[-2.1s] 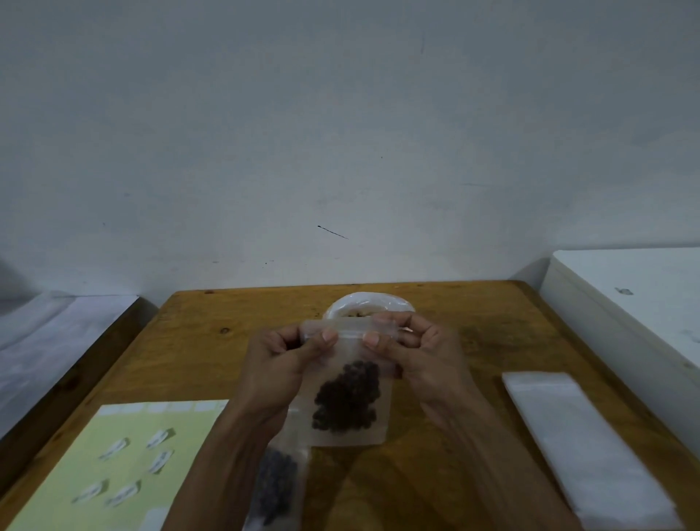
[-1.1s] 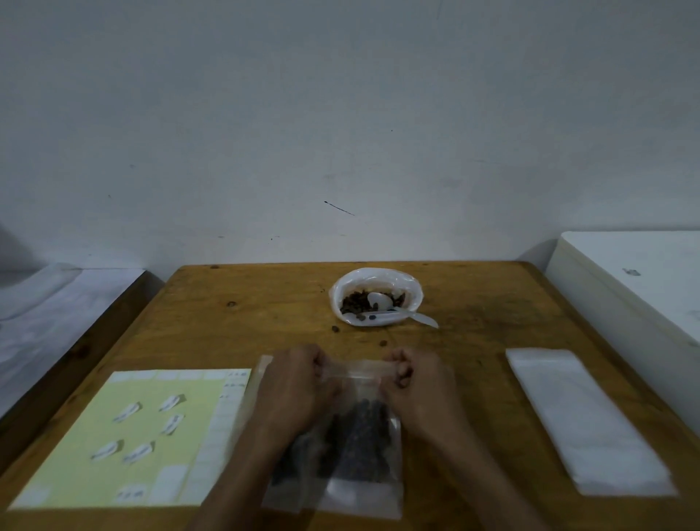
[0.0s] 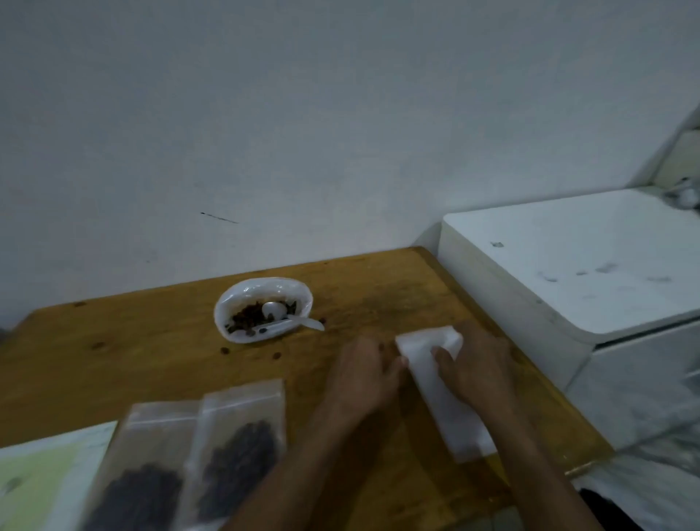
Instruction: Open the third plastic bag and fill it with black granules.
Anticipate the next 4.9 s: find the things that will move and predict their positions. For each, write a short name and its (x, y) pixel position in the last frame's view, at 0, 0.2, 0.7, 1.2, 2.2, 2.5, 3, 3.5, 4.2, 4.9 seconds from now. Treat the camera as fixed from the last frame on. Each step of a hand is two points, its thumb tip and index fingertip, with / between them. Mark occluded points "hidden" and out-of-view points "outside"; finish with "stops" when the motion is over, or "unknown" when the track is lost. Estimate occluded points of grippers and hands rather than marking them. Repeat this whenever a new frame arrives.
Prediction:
translucent zip bag: (448, 392) (450, 394) (455, 386) (366, 381) (111, 376) (117, 338) (145, 338) (156, 352) (132, 363) (206, 352)
left hand: (407, 355)/(397, 361) (417, 352)/(405, 353) (421, 346)/(405, 329) (349, 306)/(341, 297) (148, 324)/(161, 343) (171, 313)/(177, 352) (186, 336)/(164, 376) (175, 356)/(148, 389) (183, 390)/(161, 317) (241, 375)/(227, 309)
right hand: (432, 345)/(456, 322) (434, 350)/(455, 325) (453, 341)/(474, 312) (387, 308)/(387, 297) (159, 345)/(157, 333) (180, 330)/(175, 336) (204, 341)/(202, 347) (216, 324)/(204, 312) (197, 333)/(194, 312) (297, 304)/(288, 325)

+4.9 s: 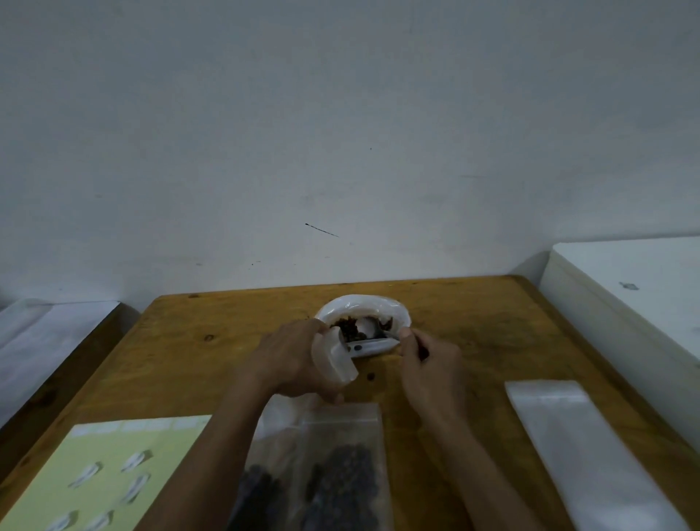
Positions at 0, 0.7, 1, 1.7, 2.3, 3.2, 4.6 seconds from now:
metal spoon: (388, 336) (388, 340) (407, 340) (415, 338) (379, 349) (364, 343) (401, 342)
left hand: (344, 394)/(329, 322) (349, 387)/(323, 318) (352, 387)/(321, 316) (354, 373)/(319, 304) (345, 381)/(314, 313) (346, 372)/(307, 310) (347, 380)/(310, 312)
right hand: (404, 329)/(393, 349) (415, 334)/(402, 338) (444, 329)/(433, 338) (438, 339)/(426, 336) (402, 342)/(387, 350) (394, 330)/(380, 342) (437, 335)/(425, 342)

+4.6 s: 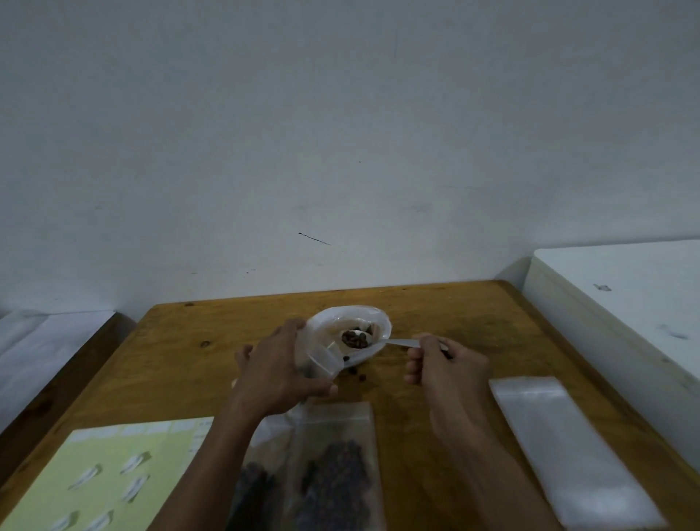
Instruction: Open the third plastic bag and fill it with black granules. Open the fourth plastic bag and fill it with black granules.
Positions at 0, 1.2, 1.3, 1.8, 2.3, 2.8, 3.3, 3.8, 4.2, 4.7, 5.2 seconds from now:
translucent zip bag: (311, 366) (266, 355) (264, 356) (301, 353) (299, 375) (284, 413) (243, 471) (235, 492) (248, 489) stops
translucent zip bag: (569, 451) (569, 451) (569, 451) (569, 451) (569, 451) (569, 451) (569, 451) (569, 451) (569, 451) (555, 450) (557, 443)
metal spoon: (389, 342) (364, 346) (362, 347) hidden hidden hidden (367, 350) stops
left hand: (339, 379)/(304, 315) (309, 365)/(262, 296) (308, 364)/(261, 296) (324, 359)/(281, 303) (283, 334)/(282, 332) (280, 359)/(288, 356) (228, 388)/(229, 408) (233, 410)/(216, 403) (298, 371)/(276, 355) (515, 399)/(493, 410) (528, 391)/(508, 374)
right hand: (423, 335)/(411, 341) (378, 348)/(373, 338) (378, 353)/(384, 337) (325, 324)/(321, 321) (318, 332)/(327, 318) (296, 360)/(310, 331) (283, 391)/(289, 372) (269, 421)/(286, 387) (329, 384)/(340, 357) (547, 400)/(572, 381) (559, 402)/(583, 375)

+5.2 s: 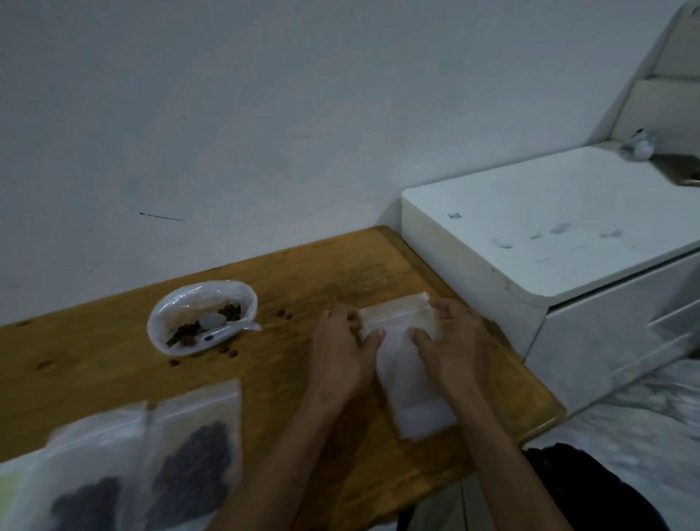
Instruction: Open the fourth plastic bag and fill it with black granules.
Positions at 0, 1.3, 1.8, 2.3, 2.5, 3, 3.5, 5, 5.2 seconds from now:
translucent zip bag: (409, 366) (36, 376) (64, 368) (70, 367) (47, 365) (81, 381) (98, 369) (156, 359) (156, 362)
metal spoon: (230, 323) (230, 323) hidden hidden hidden hidden hidden (205, 320) (212, 321)
left hand: (381, 326)/(365, 315) (16, 345)/(45, 350) (43, 346)/(72, 349) (57, 328)/(97, 354) (67, 329)/(99, 354) (80, 340)/(63, 376) (129, 403)/(108, 312) (182, 368)/(154, 315) (183, 369)/(154, 313)
right hand: (409, 329)/(428, 300) (63, 363)/(49, 349) (79, 357)/(67, 345) (94, 332)/(90, 340) (87, 334)/(84, 330) (109, 343)/(85, 343) (130, 352)/(121, 313) (217, 342)/(212, 332) (220, 339)/(220, 333)

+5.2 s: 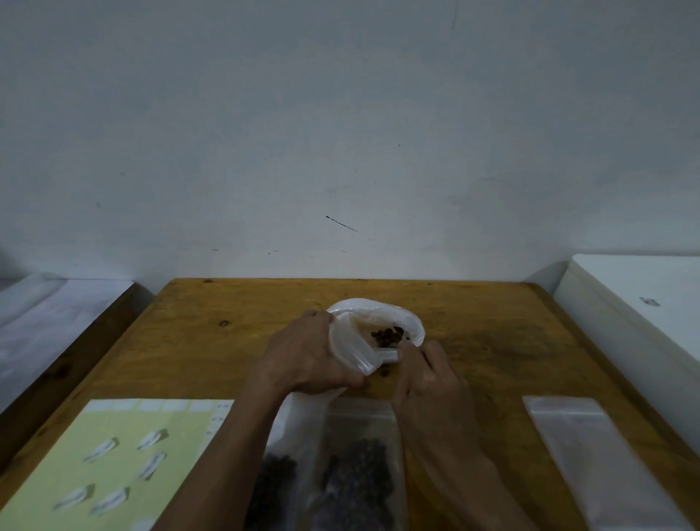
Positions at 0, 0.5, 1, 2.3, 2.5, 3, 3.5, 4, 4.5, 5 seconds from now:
translucent zip bag: (340, 361) (339, 362) (333, 360) (339, 364) (340, 363) (332, 359) (320, 355) stops
metal spoon: (398, 340) (395, 338) (390, 341) (428, 349) (427, 343) (401, 329) (396, 343) (394, 350) (417, 330) (398, 344)
left hand: (367, 379)/(340, 314) (368, 374)/(345, 324) (365, 374)/(334, 330) (374, 394)/(340, 314) (372, 393)/(341, 314) (362, 386)/(331, 305) (348, 383)/(321, 315) (348, 375)/(318, 312) (351, 387)/(319, 307) (345, 384)/(318, 308)
right hand: (408, 362)/(401, 354) (397, 366)/(392, 349) (396, 350)/(392, 341) (474, 351)/(463, 348) (471, 342)/(459, 346) (437, 315)/(421, 328) (403, 354)/(395, 350) (427, 349)/(420, 343) (464, 325)/(456, 322) (408, 357)/(402, 350)

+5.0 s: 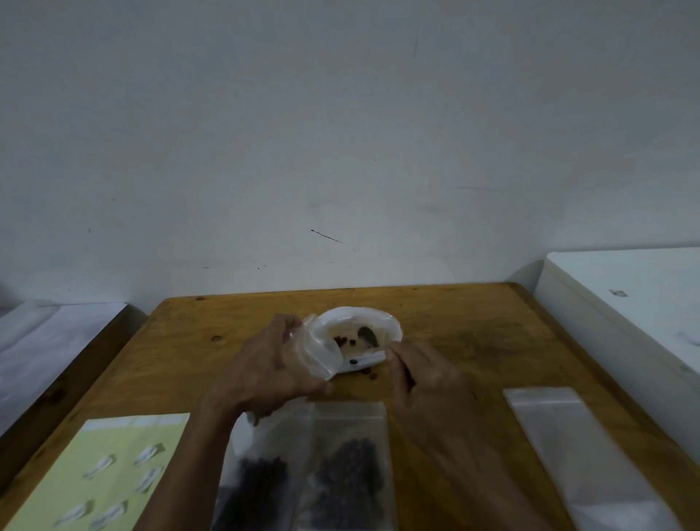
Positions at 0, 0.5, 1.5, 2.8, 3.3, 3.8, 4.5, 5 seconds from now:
translucent zip bag: (303, 360) (312, 367) (307, 362) (297, 345) (291, 346) (303, 346) (328, 413) (341, 432)
metal spoon: (380, 346) (372, 343) (393, 334) (437, 340) (382, 353) hidden hidden hidden
left hand: (331, 386)/(304, 317) (335, 396)/(312, 326) (335, 391)/(305, 319) (338, 353)/(278, 289) (333, 353)/(269, 289) (327, 349)/(276, 297) (308, 355)/(318, 355) (319, 363)/(325, 373)
right hand: (389, 356)/(383, 351) (382, 347)/(370, 348) (429, 329)/(418, 326) (468, 350)/(458, 340) (398, 363)/(407, 340) (328, 319)/(326, 324) (332, 355)/(332, 359) (360, 366)/(353, 368)

